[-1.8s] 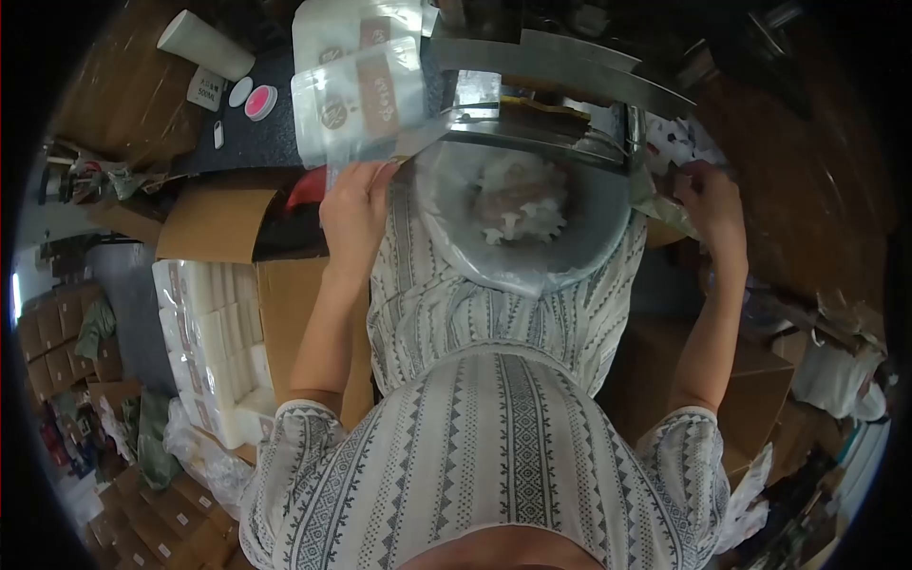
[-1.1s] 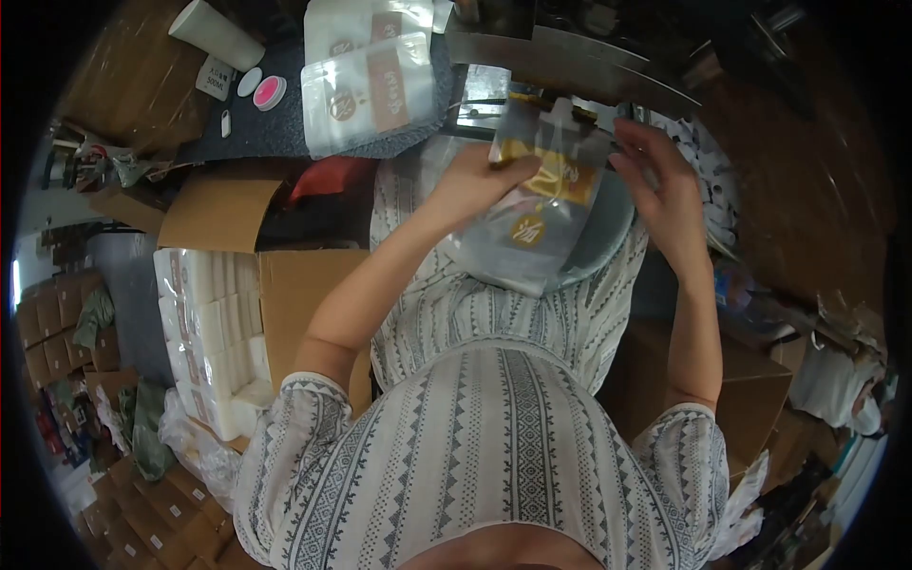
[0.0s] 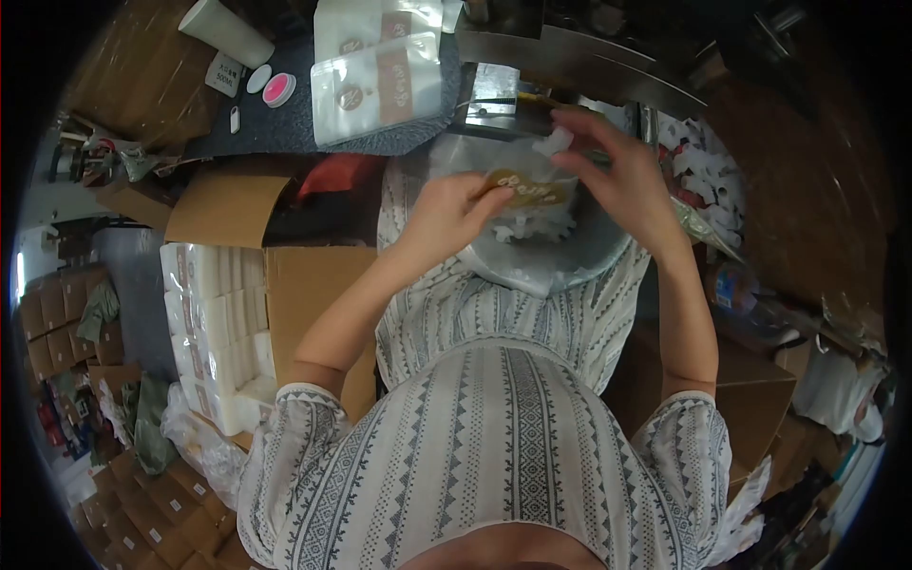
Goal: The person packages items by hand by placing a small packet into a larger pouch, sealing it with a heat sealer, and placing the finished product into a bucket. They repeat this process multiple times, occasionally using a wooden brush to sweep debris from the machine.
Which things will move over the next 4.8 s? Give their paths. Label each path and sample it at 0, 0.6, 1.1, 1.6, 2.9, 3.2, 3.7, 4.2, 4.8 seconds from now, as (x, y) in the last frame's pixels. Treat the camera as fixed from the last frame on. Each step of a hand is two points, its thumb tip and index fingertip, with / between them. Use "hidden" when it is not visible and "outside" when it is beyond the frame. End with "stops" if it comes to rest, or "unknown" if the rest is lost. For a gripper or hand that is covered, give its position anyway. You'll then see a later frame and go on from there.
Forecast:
clear pouch with gold label: (524, 185) (547, 173) hidden hidden hidden hidden hidden hidden hidden
clear pouch with gold label: (378, 90) (391, 98) (472, 171) (549, 187) hidden hidden hidden hidden hidden
clear pouch with gold label: hidden hidden hidden (379, 91) (550, 189) (548, 182) (548, 182) hidden hidden
clear pouch with gold label: hidden hidden hidden hidden (381, 121) (376, 130) (436, 146) (539, 203) (547, 173)
clear pouch with gold label: hidden hidden hidden hidden hidden hidden hidden (380, 87) (387, 113)
white plastic spout: hidden (671, 160) (538, 151) hidden hidden hidden hidden hidden hidden
white plastic spout: hidden hidden hidden (680, 147) hidden hidden (547, 159) hidden hidden
white plastic spout: hidden hidden hidden hidden hidden hidden (635, 156) (571, 120) hidden
left hand: (500, 196)/(497, 188) (422, 136)/(404, 108) (453, 187)/(452, 181) (543, 126)/(543, 144) (531, 133)/(530, 146) (424, 157)/(412, 123) (434, 171)/(434, 164) (529, 184)/(521, 185) (432, 158)/(418, 118)
right hand: (558, 167)/(551, 136) (675, 165)/(675, 154) (535, 153)/(543, 130) (667, 150)/(672, 138) (665, 136)/(668, 123) (665, 148)/(666, 130) (634, 177)/(640, 156) (610, 158)/(619, 129) (682, 169)/(675, 146)

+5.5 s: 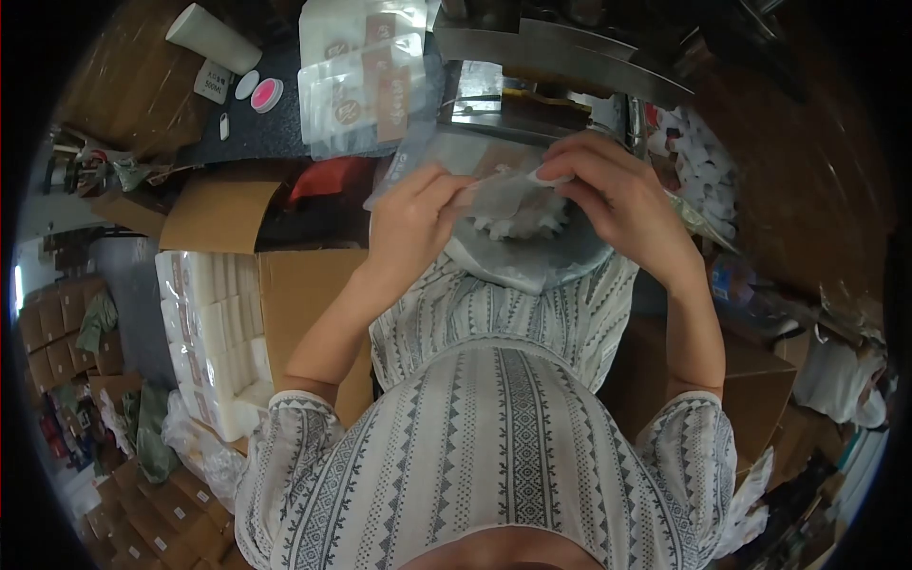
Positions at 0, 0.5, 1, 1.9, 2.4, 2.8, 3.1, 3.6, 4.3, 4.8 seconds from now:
clear pouch with gold label: (463, 174) (534, 182) (533, 171) hidden hidden hidden hidden hidden hidden hidden
clear pouch with gold label: hidden (364, 107) (376, 140) (540, 190) (542, 178) (536, 174) (536, 174) (536, 174) hidden hidden
clear pouch with gold label: hidden hidden hidden hidden (363, 91) (364, 83) (366, 106) (445, 159) (533, 170) (533, 170)
clear pouch with gold label: hidden hidden hidden hidden hidden hidden hidden (363, 104) (363, 104) (431, 149)
white plastic spout: hidden hidden (657, 146) (568, 106) (559, 105) (553, 104) (547, 103) hidden hidden hidden
white plastic spout: hidden hidden hidden hidden hidden hidden (683, 153) (530, 150) (541, 119) (547, 99)
left hand: (460, 192)/(465, 179) (529, 130)/(532, 139) (374, 157)/(372, 154) (533, 163)/(533, 174) (531, 138)/(530, 149) (388, 64)/(370, 48) (405, 118)/(374, 85) (422, 177)/(425, 167) (428, 99)/(397, 72) (416, 174)/(418, 163)
right hand: (566, 182)/(554, 162) (660, 138)/(661, 121) (655, 152)/(661, 142) (607, 139)/(606, 124) (675, 166)/(676, 155) (683, 179)/(686, 168) (678, 163)/(683, 150) (541, 154)/(541, 128) (659, 155)/(658, 135) (606, 155)/(609, 132)

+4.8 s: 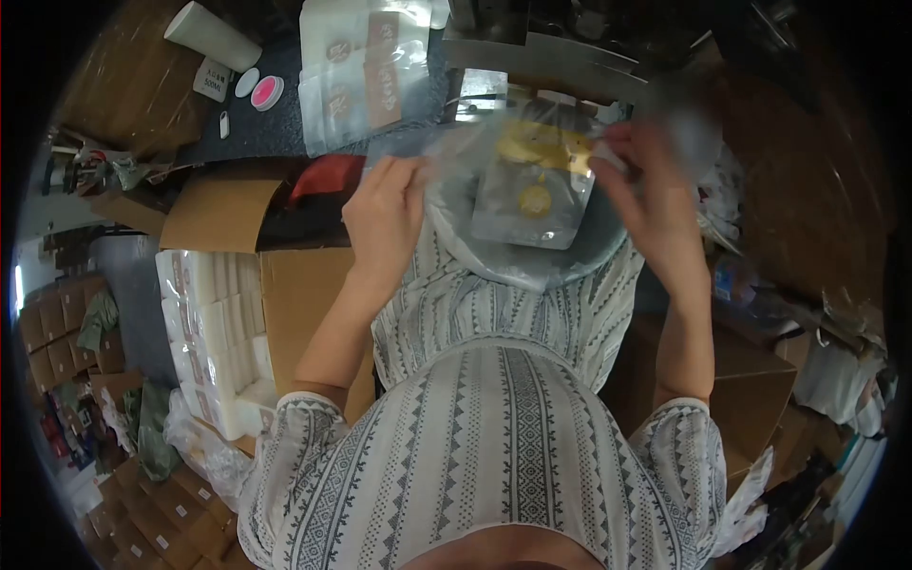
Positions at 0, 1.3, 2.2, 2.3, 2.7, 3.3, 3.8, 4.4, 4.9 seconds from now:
clear pouch with gold label: (435, 150) (539, 166) hidden hidden hidden hidden hidden hidden hidden
clear pouch with gold label: (365, 103) (390, 133) (538, 173) (538, 173) (538, 173) (538, 173) hidden hidden hidden
clear pouch with gold label: hidden hidden (357, 98) (362, 101) (374, 119) (451, 146) (483, 174) (537, 170) (529, 166)
clear pouch with gold label: hidden hidden hidden hidden hidden hidden hidden (365, 43) (369, 76)
white plastic spout: hidden hidden hidden hidden hidden (629, 160) (554, 174) hidden hidden
left hand: (419, 174)/(422, 163) (390, 161)/(387, 154) (449, 95)/(426, 79) (418, 123)/(380, 95) (383, 154)/(386, 119) (439, 173)/(439, 165) (473, 189)/(470, 184) (511, 122)/(515, 131) (402, 57)/(371, 32)
right hand: (612, 157)/(615, 134) (664, 163)/(664, 154) (678, 162)/(688, 148) (667, 168)/(674, 149) (666, 162)/(669, 144) (637, 149)/(632, 135) (550, 181)/(561, 147) (653, 190)/(658, 166) (681, 175)/(686, 170)

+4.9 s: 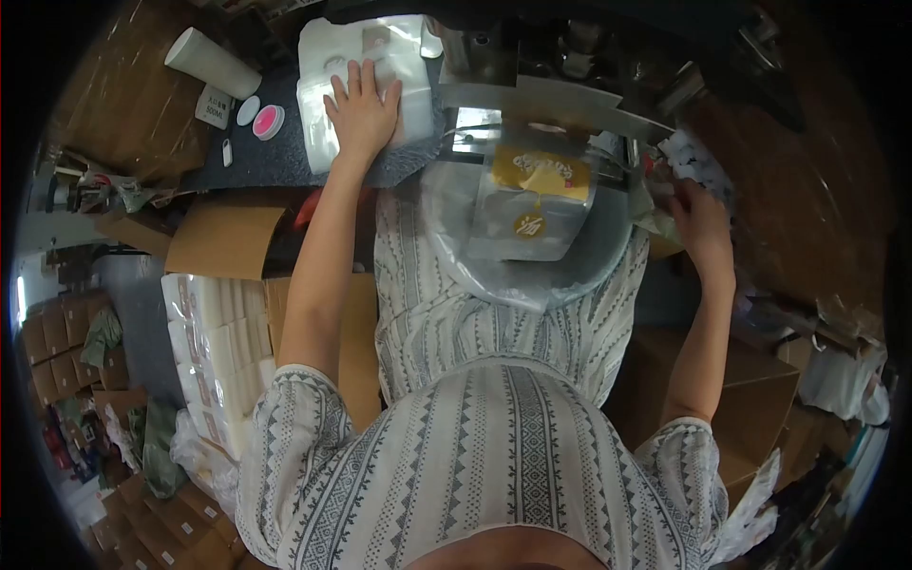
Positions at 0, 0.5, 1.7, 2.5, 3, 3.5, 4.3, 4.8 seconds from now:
clear pouch with gold label: (368, 107) (385, 168) (537, 200) hidden hidden hidden hidden hidden
clear pouch with gold label: hidden (364, 116) (376, 157) (533, 203) (537, 200) (537, 200) hidden hidden
clear pouch with gold label: hidden hidden hidden (369, 131) (366, 158) (446, 201) (520, 230) (538, 235)
white plastic spout: hidden hidden hidden hidden (672, 179) (529, 182) (572, 217) (573, 189)
left hand: (398, 86)/(368, 61) (388, 189)/(386, 175) (418, 177)/(401, 150) (534, 164)/(536, 176) (409, 179)/(395, 160) (449, 215)/(448, 207) (499, 230)/(498, 224) (529, 222)/(524, 215)
right hand: (673, 194)/(677, 188) (678, 185)/(684, 176) (653, 184)/(658, 172) (643, 185)/(653, 150) (675, 191)/(679, 176) (547, 192)/(559, 178) (592, 218)/(596, 205) (580, 205)/(582, 192)

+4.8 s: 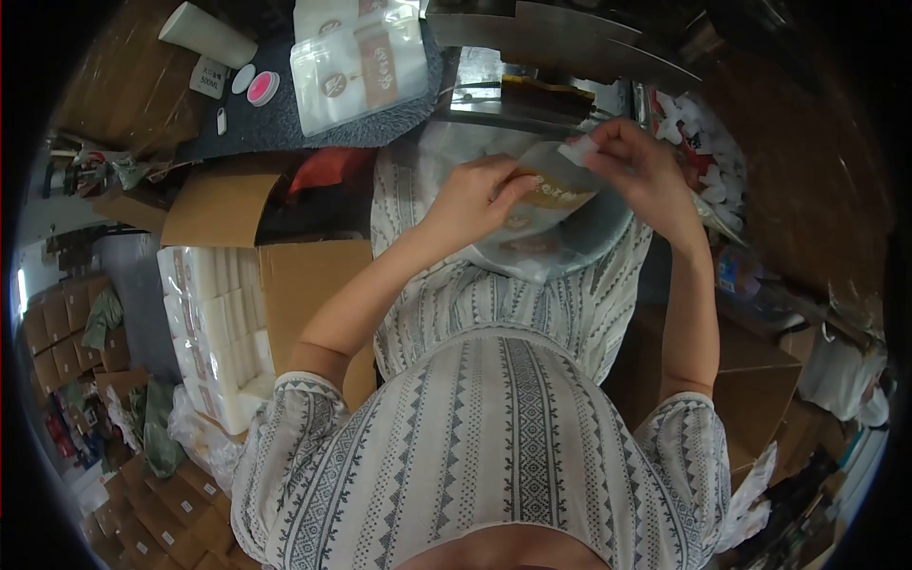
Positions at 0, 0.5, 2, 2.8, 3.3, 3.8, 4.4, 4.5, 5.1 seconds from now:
clear pouch with gold label: hidden (359, 78) (529, 190) (538, 156) hidden hidden hidden hidden hidden
clear pouch with gold label: hidden hidden (369, 101) (394, 139) (533, 177) (538, 152) hidden hidden hidden
clear pouch with gold label: hidden hidden hidden hidden (360, 74) (376, 106) (521, 189) (537, 172) (539, 164)
clear pouch with gold label: hidden hidden hidden hidden hidden hidden hidden (358, 75) (366, 119)
white plastic spout: hidden (667, 132) (560, 106) hidden hidden hidden hidden hidden hidden
white plastic spout: hidden hidden hidden (632, 133) (552, 83) hidden hidden hidden hidden
white plastic spout: hidden hidden hidden hidden hidden hidden (552, 111) (552, 81) hidden
left hand: (530, 183)/(525, 176) (512, 113)/(508, 121) (520, 159)/(518, 162) (390, 157)/(387, 149) (528, 139)/(529, 148) (424, 139)/(407, 103) (511, 170)/(509, 165) (531, 126)/(534, 136) (399, 137)/(387, 118)
right hand: (585, 165)/(587, 152) (668, 138)/(674, 120) (599, 129)/(597, 111) (634, 145)/(633, 128) (611, 137)/(626, 107) (666, 154)/(668, 140) (575, 127)/(577, 100) (627, 134)/(637, 112) (679, 159)/(671, 137)

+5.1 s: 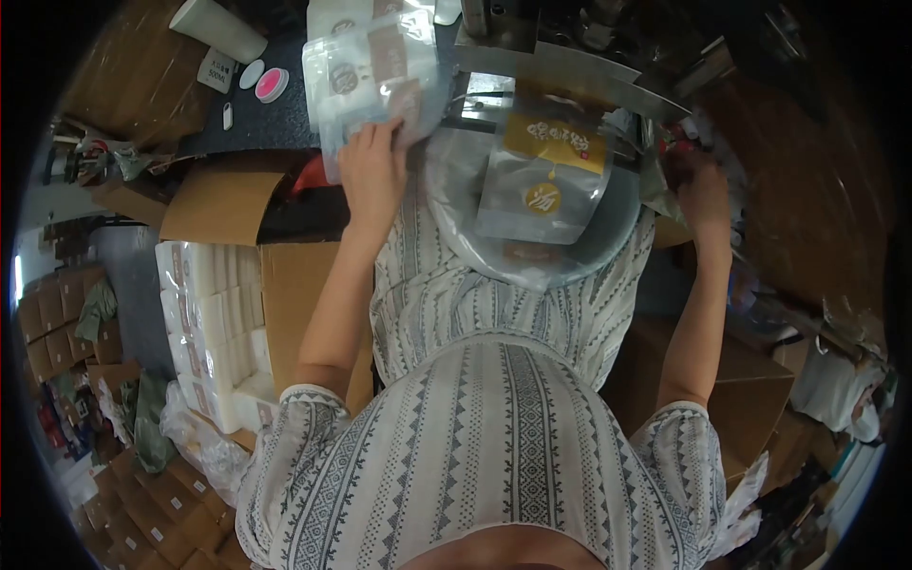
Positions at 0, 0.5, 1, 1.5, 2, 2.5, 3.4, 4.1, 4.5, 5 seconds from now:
clear pouch with gold label: (378, 121) (472, 167) (547, 182) (546, 173) (546, 173) hidden hidden hidden hidden hidden
clear pouch with gold label: hidden hidden hidden (383, 126) (471, 172) (545, 180) (531, 207) hidden hidden hidden
clear pouch with gold label: hidden hidden hidden hidden hidden hidden (507, 169) (545, 166) (545, 166) hidden
clear pouch with gold label: hidden hidden hidden hidden hidden hidden hidden (399, 101) (414, 141) (529, 186)
white plastic spout: hidden hidden (686, 130) (634, 138) (550, 158) hidden hidden hidden hidden hidden
white plastic spout: hidden hidden hidden hidden hidden (686, 131) (553, 154) (559, 118) (562, 102) hidden
white plastic spout: hidden hidden hidden hidden hidden hidden hidden hidden (619, 139) (567, 145)
left hand: (409, 141)/(397, 121) (459, 181)/(459, 174) (537, 125)/(539, 140) (417, 148)/(402, 113) (446, 175)/(449, 164) (540, 131)/(540, 152) (494, 195)/(491, 192) (429, 126)/(408, 99) (414, 157)/(414, 150) (513, 188)/(506, 184)
right hand: (682, 174)/(675, 152) (562, 175)/(555, 145) (673, 136)/(684, 114) (667, 141)/(671, 123) (558, 165)/(547, 132) (678, 124)/(685, 109) (555, 166)/(548, 137) (685, 153)/(682, 136) (632, 153)/(613, 122) (575, 152)/(579, 135)

